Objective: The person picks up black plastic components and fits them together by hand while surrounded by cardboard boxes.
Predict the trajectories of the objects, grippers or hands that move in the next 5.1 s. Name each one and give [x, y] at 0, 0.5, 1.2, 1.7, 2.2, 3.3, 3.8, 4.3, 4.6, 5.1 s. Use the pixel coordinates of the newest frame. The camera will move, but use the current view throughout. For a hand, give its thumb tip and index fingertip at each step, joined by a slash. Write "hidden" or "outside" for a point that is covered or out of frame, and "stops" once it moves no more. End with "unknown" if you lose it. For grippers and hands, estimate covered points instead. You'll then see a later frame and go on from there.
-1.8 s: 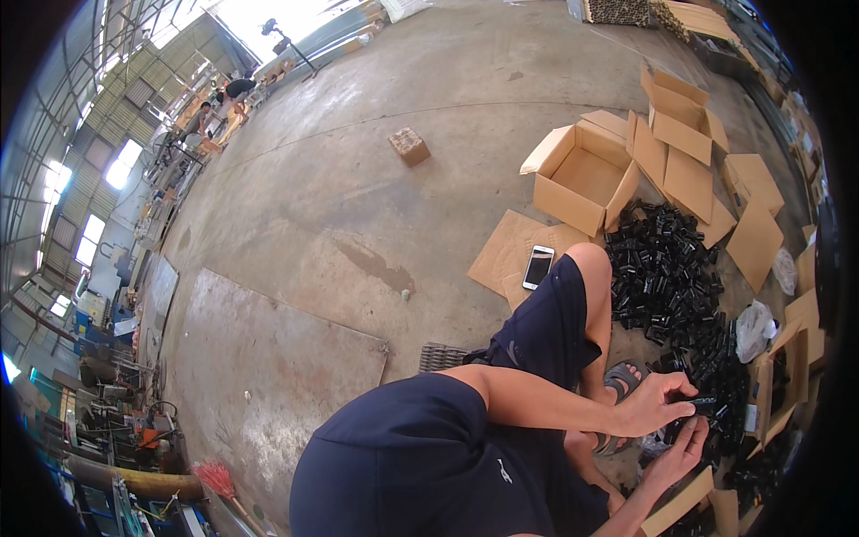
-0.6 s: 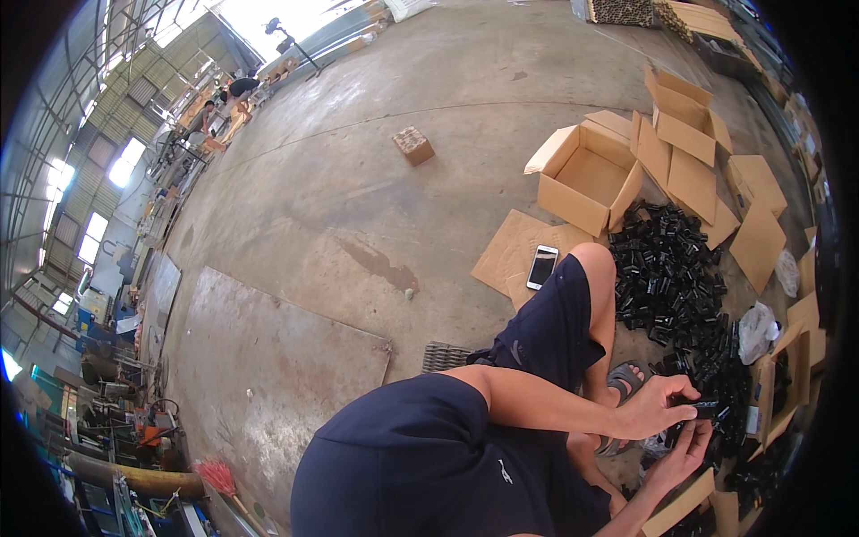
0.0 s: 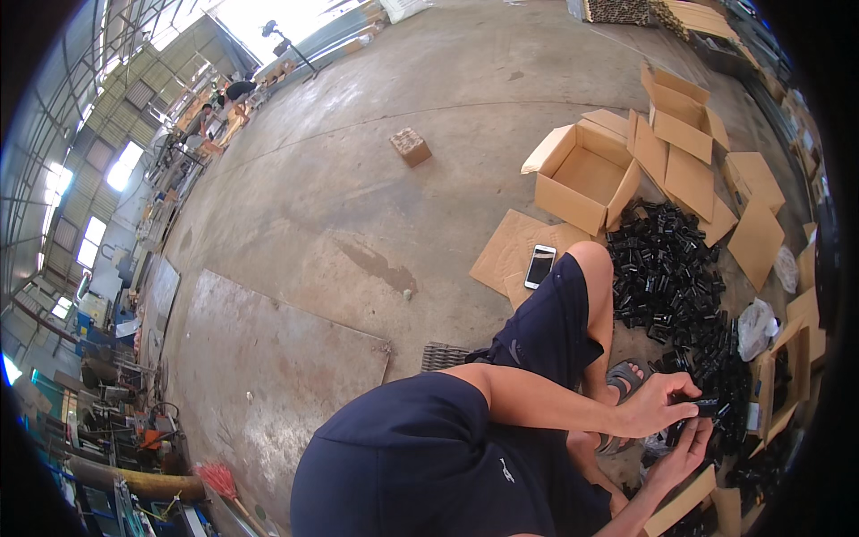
black plastic pipe joint: [701, 405] [704, 408] [699, 412] [693, 411] outside hidden hidden hidden hidden hidden
left hand: [691, 409]/[694, 399] [694, 409]/[697, 399] [693, 417]/[699, 402] [690, 392]/[695, 381] [725, 407]/[726, 410] [796, 354]/[790, 359] [783, 344]/[779, 337] [778, 359]/[773, 359] [784, 358]/[780, 351] [773, 371]/[776, 359]
right hand: [693, 421]/[693, 416] [697, 421]/[693, 421] [689, 429]/[690, 423] [684, 427]/[698, 413] outside [692, 426]/[685, 435] [674, 376]/[674, 378] [773, 370]/[780, 361] [715, 433]/[710, 433] [679, 453]/[675, 454]

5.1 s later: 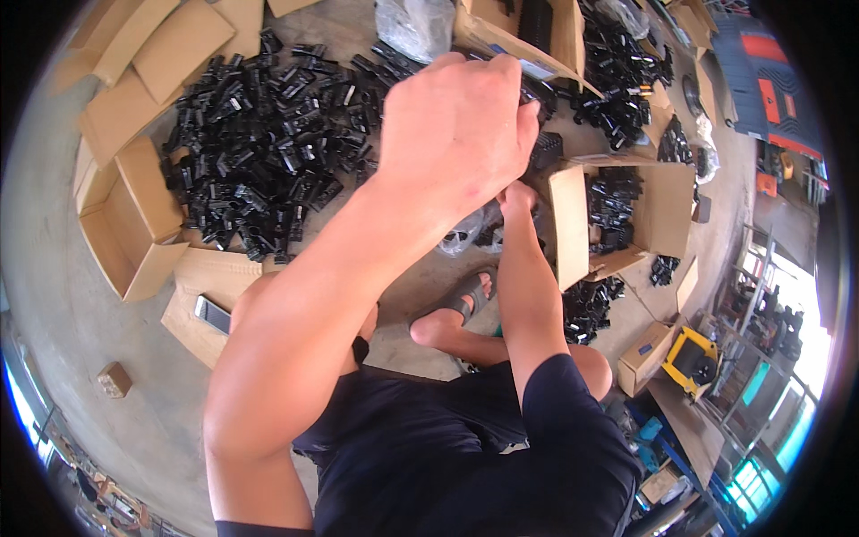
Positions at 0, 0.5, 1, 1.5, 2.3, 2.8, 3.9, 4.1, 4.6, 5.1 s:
black plastic T-shaped pipe joint: [537, 94] [629, 134] [594, 336] [535, 319] [532, 298] [529, 300] [590, 261] [581, 233] [578, 206] [597, 212]
black plastic joint half: hidden [613, 170] [640, 334] [557, 296] [544, 281] hidden hidden hidden hidden hidden
left hand: [525, 108]/[507, 77] [621, 110]/[618, 131] [580, 352]/[596, 313] [535, 310]/[541, 287] [529, 298]/[525, 268] [521, 305]/[529, 279] [568, 282]/[581, 238] [562, 259]/[571, 208] [554, 232]/[558, 176] [555, 251]/[532, 210]
right hand: [509, 171]/[507, 177] [616, 188]/[616, 180] [667, 340]/[669, 322] [570, 306]/[578, 272] [557, 297]/[565, 260] [581, 274]/[577, 237] [496, 221]/[500, 221] [491, 215]/[495, 213] [504, 187]/[501, 185] [438, 176]/[442, 170]

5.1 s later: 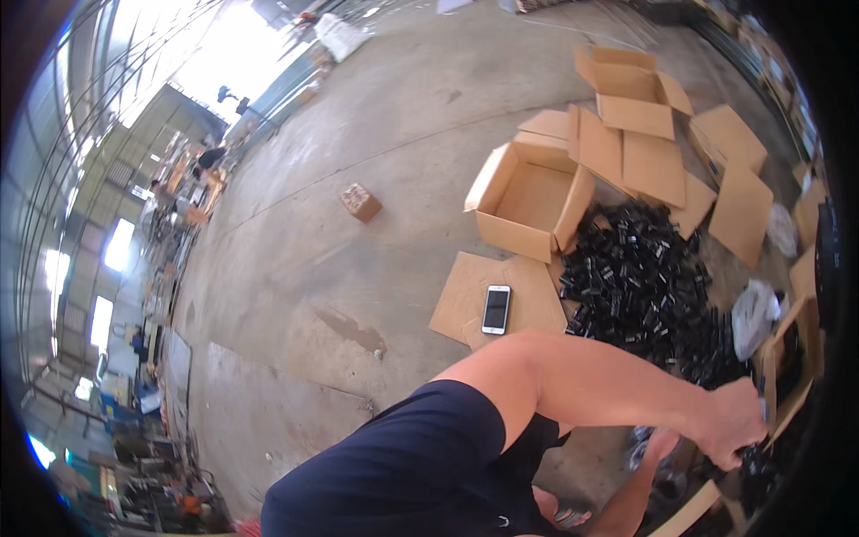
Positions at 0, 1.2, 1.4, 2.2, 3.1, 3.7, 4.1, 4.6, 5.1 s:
black plastic T-shaped pipe joint: [752, 454] [719, 463] [720, 464] [723, 465] [715, 475] [720, 490] [700, 493] [689, 470] [690, 470]
left hand: [725, 463]/[734, 436] [706, 462]/[730, 452] [708, 462]/[732, 454] [711, 466]/[735, 458] [704, 478]/[728, 471] [717, 489]/[735, 469] [693, 485]/[712, 470] [695, 461]/[705, 452] [695, 460]/[704, 450]
right hand: [666, 413]/[669, 412] [724, 482]/[735, 474] [722, 483]/[734, 475] [718, 483]/[734, 473] [713, 495]/[721, 489] [721, 501]/[733, 483] [699, 507]/[706, 491] [694, 498]/[696, 489] [688, 483]/[691, 475]

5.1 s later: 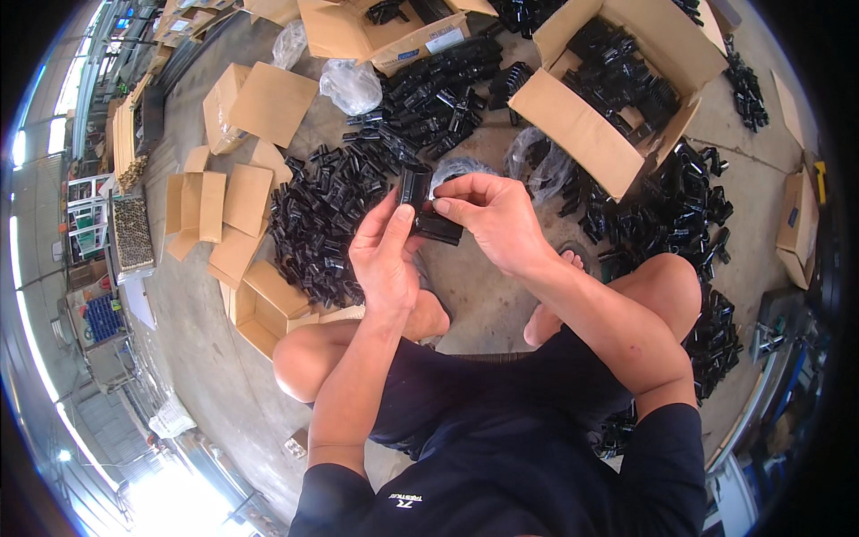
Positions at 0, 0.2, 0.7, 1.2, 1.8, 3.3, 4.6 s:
black plastic T-shaped pipe joint: [423, 205] [428, 204] [434, 198] [428, 194] [425, 195] [364, 190] [398, 172]
left hand: [401, 210]/[400, 189] [409, 208]/[405, 189] [418, 207]/[410, 188] [414, 206]/[413, 186] [414, 213]/[406, 193] [331, 244]/[324, 236] [370, 227]/[359, 217]
right hand: [441, 202]/[437, 195] [440, 198]/[437, 198] [444, 199]/[441, 198] [451, 199]/[448, 201] [444, 210]/[444, 208] [414, 173]/[391, 146] [436, 154]/[428, 140]

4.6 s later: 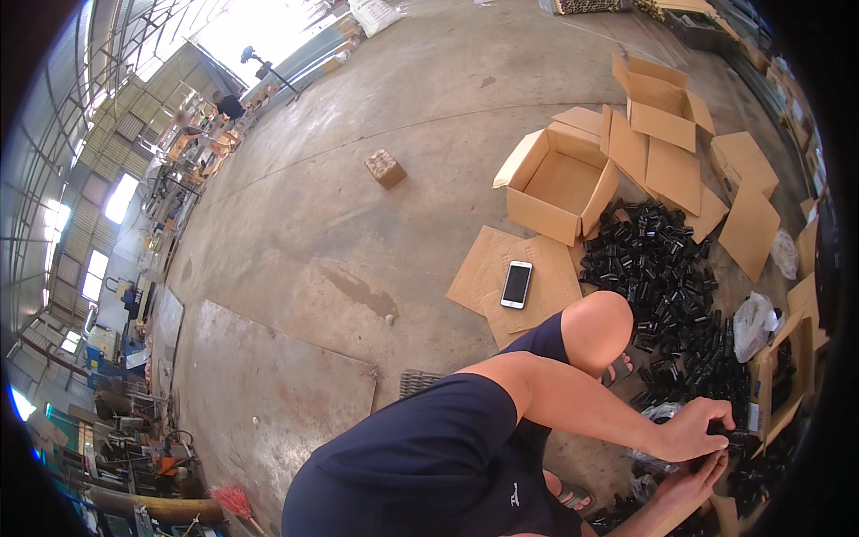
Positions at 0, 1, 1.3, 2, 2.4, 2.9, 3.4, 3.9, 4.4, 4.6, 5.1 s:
black plastic T-shaped pipe joint: [725, 442] [714, 443] [715, 448] [710, 471] [713, 483] [741, 488] [711, 379] [675, 393] [670, 407] [672, 411] [683, 418]
left hand: [718, 441]/[722, 427] [719, 445]/[725, 431] [716, 446]/[722, 434] [697, 465]/[722, 451] [703, 474]/[721, 462] [727, 486]/[745, 475] [703, 383]/[713, 374] [668, 398]/[679, 388] [663, 406]/[677, 402] [664, 409]/[678, 405] [671, 413]/[685, 411]
right hand: [718, 456]/[723, 441] [713, 460]/[713, 446] [710, 461]/[710, 449] [703, 481]/[723, 468] [706, 495]/[722, 478] [728, 503]/[746, 484] [664, 439]/[664, 438] [656, 419]/[661, 417] [669, 438]/[668, 437] [679, 437]/[685, 433] [680, 428]/[687, 426]

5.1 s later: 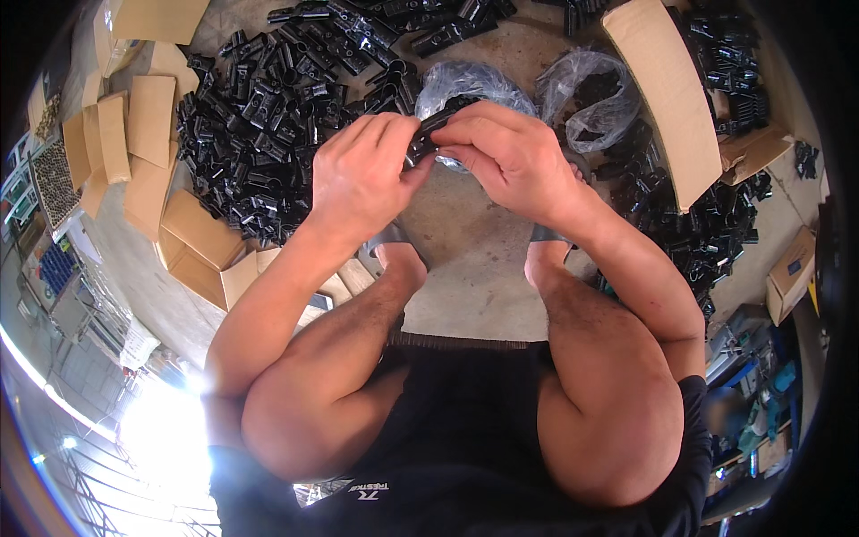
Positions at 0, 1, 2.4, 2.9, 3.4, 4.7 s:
black plastic T-shaped pipe joint: [429, 136] [446, 135] [441, 142] [439, 138] [429, 131] [451, 474]
left hand: [423, 157]/[417, 127] [443, 161]/[430, 121] [420, 130]/[417, 120] [414, 132]/[414, 121] [404, 126]/[403, 118] [389, 476]/[354, 447]
right hand: [452, 151]/[446, 135] [466, 146]/[453, 106] [583, 105]/[591, 106] [491, 115]/[498, 113] [456, 126]/[453, 119] [540, 507]/[536, 471]

